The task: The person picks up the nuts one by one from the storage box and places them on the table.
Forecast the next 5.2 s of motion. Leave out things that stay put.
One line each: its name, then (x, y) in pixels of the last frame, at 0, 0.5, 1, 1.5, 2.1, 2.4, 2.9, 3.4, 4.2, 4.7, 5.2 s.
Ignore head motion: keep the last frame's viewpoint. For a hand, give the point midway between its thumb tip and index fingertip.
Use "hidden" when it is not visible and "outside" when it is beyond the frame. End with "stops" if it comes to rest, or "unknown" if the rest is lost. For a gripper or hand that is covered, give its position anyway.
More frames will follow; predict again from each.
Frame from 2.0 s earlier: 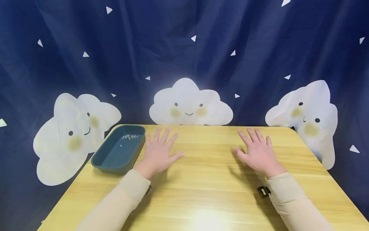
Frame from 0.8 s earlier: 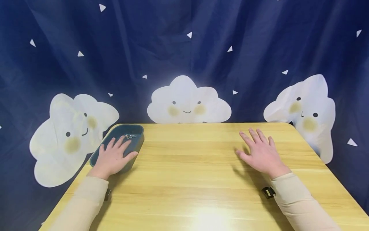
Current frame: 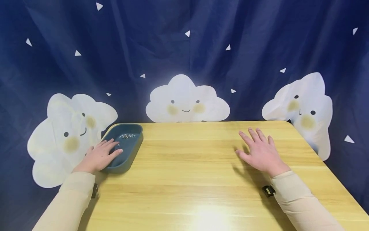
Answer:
dark teal plastic storage box: (118, 148) (121, 147) (131, 144) (141, 143) (150, 145) (158, 147) (173, 154) (189, 161) (208, 165) stops
small silver metal nut: hidden (120, 145) (126, 144) (133, 145) (142, 146) (149, 148) (164, 152) (178, 158) (195, 160) stops
left hand: (118, 147) (117, 148) (126, 153) (135, 159) (143, 169) (149, 173) (160, 182) (175, 191) (194, 197) stops

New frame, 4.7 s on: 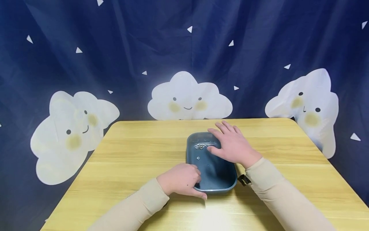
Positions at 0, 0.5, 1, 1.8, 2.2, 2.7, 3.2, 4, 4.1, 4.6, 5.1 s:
small silver metal nut: (198, 158) (198, 158) (198, 158) (198, 158) (198, 159) (200, 159) (203, 157) (219, 142) (222, 141) (232, 141) (234, 147)
right hand: (208, 139) (198, 140) (194, 149) (198, 159) (198, 161) (202, 164) (205, 160) (220, 145) (224, 143) (234, 142) (236, 149)

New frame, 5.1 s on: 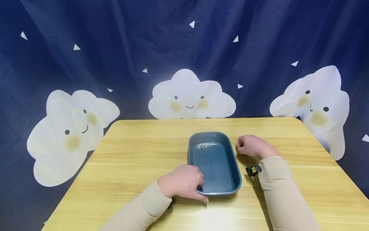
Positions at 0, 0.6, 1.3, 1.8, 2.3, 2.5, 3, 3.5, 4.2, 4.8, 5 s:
right hand: (239, 150) (238, 151) (236, 144) (229, 142) (215, 143) (209, 143) (203, 146) (204, 152) (206, 155) (206, 159) (205, 160)

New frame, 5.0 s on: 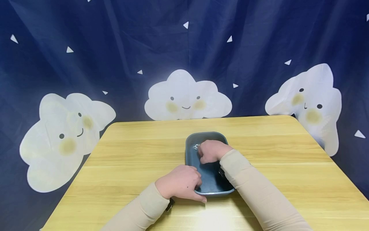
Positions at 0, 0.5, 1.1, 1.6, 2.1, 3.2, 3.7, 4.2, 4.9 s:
small silver metal nut: (201, 157) (201, 153) (205, 148) (217, 145) (229, 144) (237, 149) stops
right hand: (202, 160) (203, 156) (206, 150) (219, 147) (230, 145) (239, 150) (237, 151) (237, 148) (231, 145)

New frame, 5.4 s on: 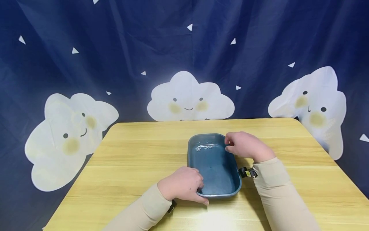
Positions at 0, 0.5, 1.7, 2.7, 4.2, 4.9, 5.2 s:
right hand: (226, 148) (218, 149) (200, 152) (198, 155) (203, 160) (205, 155) (209, 153)

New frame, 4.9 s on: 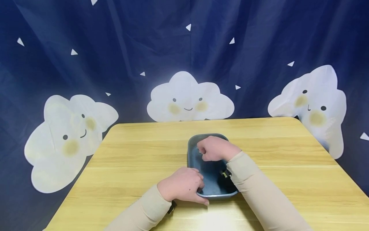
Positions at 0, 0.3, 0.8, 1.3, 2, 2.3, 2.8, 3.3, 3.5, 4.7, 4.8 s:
small silver metal nut: (201, 152) (206, 151) (219, 146) (229, 145) (242, 147) (242, 152) (242, 152) (242, 152) (242, 152) hidden hidden
right hand: (205, 156) (208, 153) (220, 147) (231, 146) (244, 147) (245, 149) (243, 151) (244, 146) (242, 145) (220, 150) (218, 151)

